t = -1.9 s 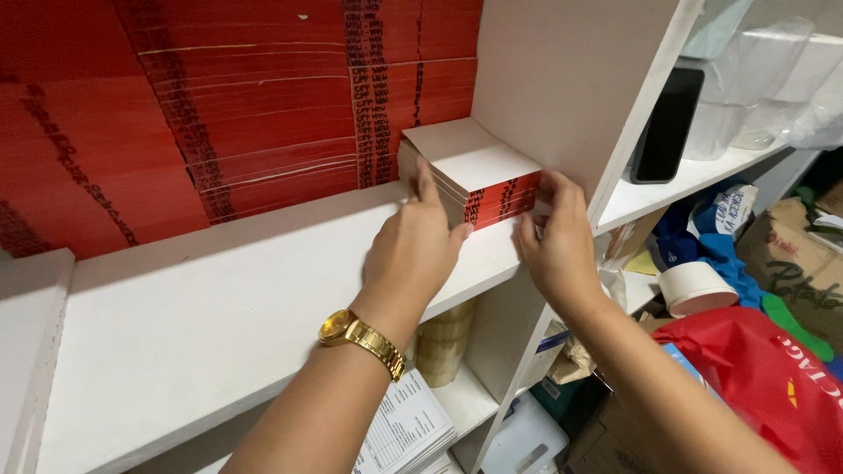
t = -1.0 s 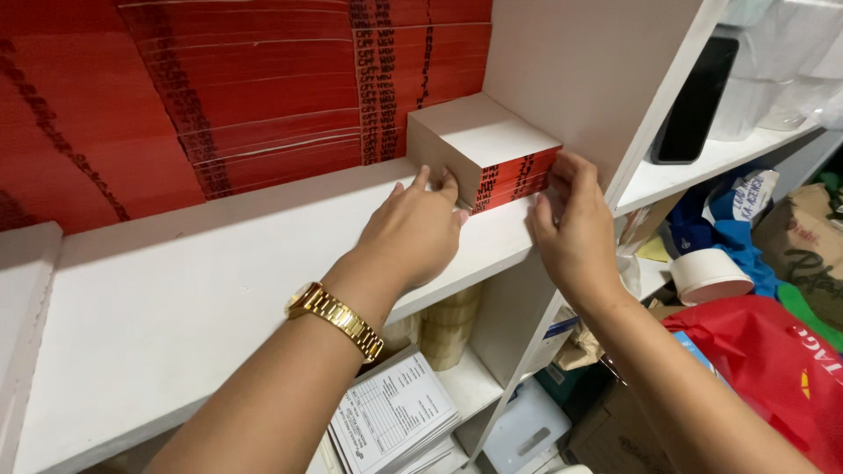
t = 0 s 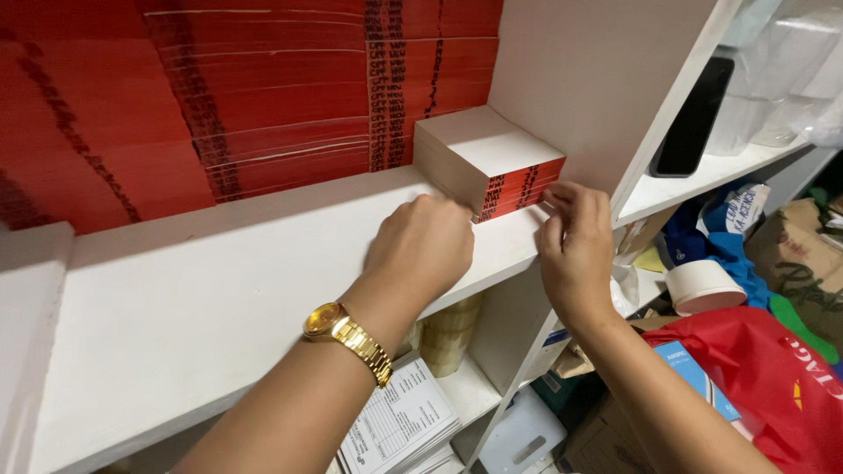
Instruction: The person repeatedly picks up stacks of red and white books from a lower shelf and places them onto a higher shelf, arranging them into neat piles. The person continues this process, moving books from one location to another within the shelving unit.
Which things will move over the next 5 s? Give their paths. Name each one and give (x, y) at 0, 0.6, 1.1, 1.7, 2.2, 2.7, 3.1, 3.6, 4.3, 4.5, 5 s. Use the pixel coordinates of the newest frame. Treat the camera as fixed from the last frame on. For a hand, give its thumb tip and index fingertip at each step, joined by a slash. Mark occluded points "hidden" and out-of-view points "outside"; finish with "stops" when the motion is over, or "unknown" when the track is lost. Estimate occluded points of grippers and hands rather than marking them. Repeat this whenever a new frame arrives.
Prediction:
white booklet with red spine: hidden hidden hidden hidden hidden (238, 468) outside (420, 401) (485, 142) (492, 144) (481, 134)
left hand: (466, 227)/(452, 250) (479, 246)/(469, 220) (478, 253)/(473, 238) (481, 249)/(483, 237) (331, 457)/(373, 381) outside outside (338, 442)/(325, 402) (488, 220)/(473, 161) (491, 218)/(457, 155) (493, 229)/(458, 156)
right hand: (561, 217)/(554, 189) (553, 217)/(556, 182) (548, 222)/(569, 163) (551, 220)/(555, 177) (387, 390)/(390, 357) outside/(191, 451) outside (454, 350)/(439, 351) (542, 181)/(524, 141) (547, 186)/(549, 149) (544, 191)/(523, 151)

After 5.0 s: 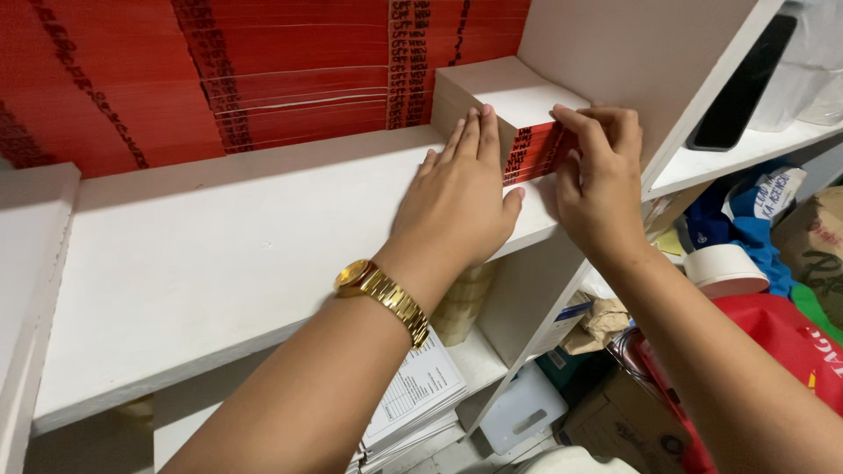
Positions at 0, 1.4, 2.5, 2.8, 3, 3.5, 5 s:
white booklet with red spine: hidden hidden (239, 410) (244, 418) (247, 463) (464, 367) (512, 85)
left hand: (519, 195)/(486, 113) (519, 203)/(488, 125) outside/(97, 446) outside/(128, 438) outside/(160, 473) (366, 438)/(376, 372) (521, 131)/(500, 92)
right hand: (576, 157)/(558, 110) (577, 163)/(559, 107) outside/(219, 416) outside/(235, 443) outside/(251, 473) (519, 319)/(493, 324) (559, 168)/(579, 82)

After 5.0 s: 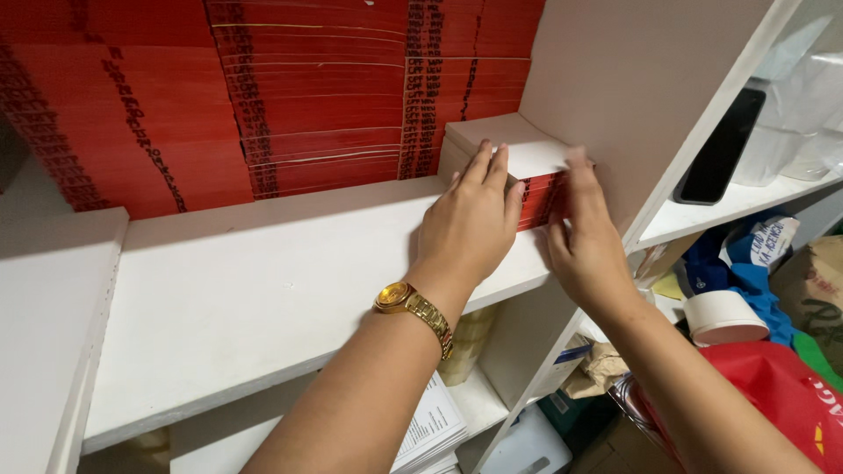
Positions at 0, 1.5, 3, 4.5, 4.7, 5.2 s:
white booklet with red spine: (514, 145) hidden hidden (526, 157) hidden hidden
small stack of red-spined white booklets: hidden (266, 450) outside (210, 293) stops
white booklet with red spine: hidden hidden hidden (332, 175) (502, 122) (540, 151)
left hand: (521, 189)/(503, 154) (148, 469)/(141, 452) outside (335, 285)/(299, 266) (471, 218)/(447, 158) (530, 178)/(522, 156)
right hand: (557, 220)/(573, 146) (291, 428)/(321, 383) outside/(271, 460) (414, 154)/(423, 154) (552, 122)/(553, 131) (594, 189)/(629, 181)

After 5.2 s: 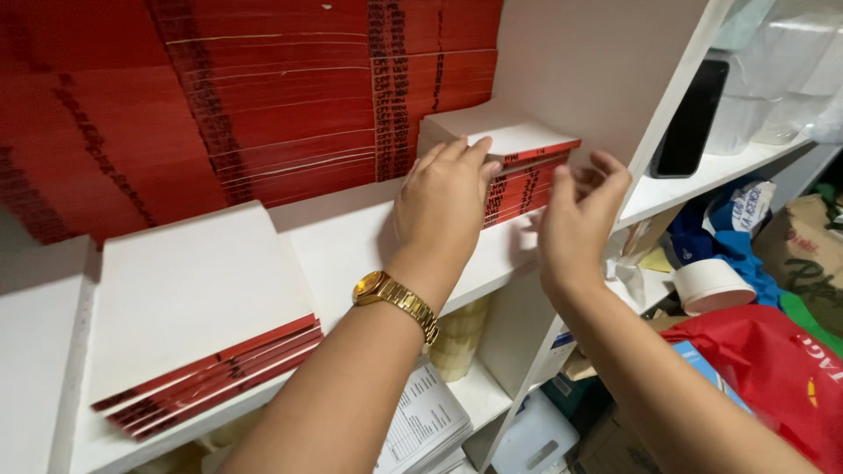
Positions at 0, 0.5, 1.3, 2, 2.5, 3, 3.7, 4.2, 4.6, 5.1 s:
white booklet with red spine: (503, 133) (492, 126) (474, 136) (474, 136) (474, 136) hidden hidden hidden hidden hidden
white booklet with red spine: (198, 300) (198, 300) (198, 300) (216, 273) (284, 211) (507, 128) (496, 118) stops
left hand: (498, 161)/(489, 140) (504, 193)/(466, 130) (167, 278)/(171, 248) (138, 337)/(111, 253) (224, 276)/(177, 217) (466, 199)/(433, 154) (489, 156)/(457, 130) (482, 195)/(455, 143) (485, 204)/(457, 151) (279, 211)/(278, 198)
right hand: (561, 166)/(594, 154) (524, 204)/(540, 148) (356, 241)/(374, 240) (309, 260)/(323, 280) (369, 221)/(378, 214) (581, 129)/(582, 133) (549, 196)/(560, 137) (535, 202)/(551, 134) (535, 203)/(554, 144) (445, 235)/(452, 221)

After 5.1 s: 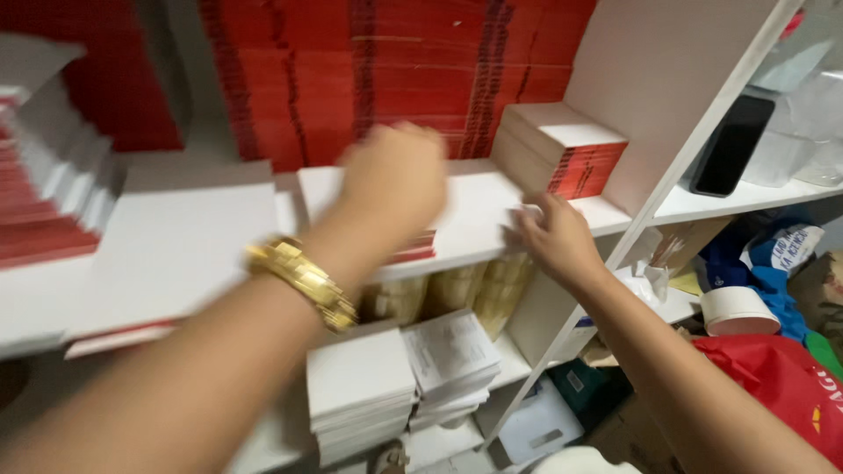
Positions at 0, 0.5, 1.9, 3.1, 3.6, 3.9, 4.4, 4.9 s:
white booklet with red spine: (353, 201) (344, 211) (585, 129) (565, 118) (565, 118) (565, 118) (565, 118) hidden
white booklet with red spine: hidden hidden (382, 205) (382, 205) (382, 205) (364, 204) (421, 153) (580, 130)
left hand: (422, 168)/(417, 160) (298, 241)/(293, 232) (544, 185)/(533, 149) (549, 202)/(545, 135) (367, 188)/(358, 158) (355, 237)/(341, 235) (376, 219)/(360, 168) (553, 161)/(527, 125)
right hand: (518, 213)/(523, 205) (410, 206)/(420, 236) (642, 149)/(639, 153) (596, 192)/(618, 143) (522, 206)/(523, 210) (427, 198)/(434, 214) (466, 127)/(463, 125) (628, 131)/(622, 137)

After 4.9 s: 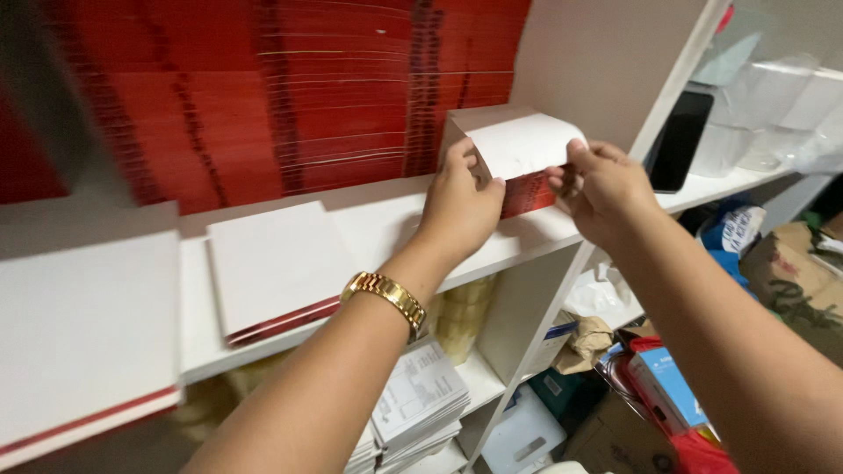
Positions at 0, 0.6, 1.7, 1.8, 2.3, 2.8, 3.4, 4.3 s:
white booklet with red spine: (524, 144) (525, 125) (512, 122) (512, 122) (512, 122) (512, 122) hidden hidden
white booklet with red spine: (279, 261) (279, 261) (279, 261) (279, 261) (279, 261) (293, 246) (481, 143) (523, 118)
left hand: (497, 181)/(467, 142) (525, 154)/(497, 136) (323, 246)/(253, 172) (297, 280)/(226, 187) (230, 304)/(206, 291) (243, 298)/(231, 270) (424, 219)/(419, 161) (506, 172)/(486, 127)
right hand: (575, 140)/(570, 145) (561, 159)/(584, 128) (447, 212)/(470, 139) (391, 229)/(400, 171) (292, 279)/(354, 263) (322, 280)/(372, 228) (522, 112)/(524, 97) (549, 159)/(572, 127)

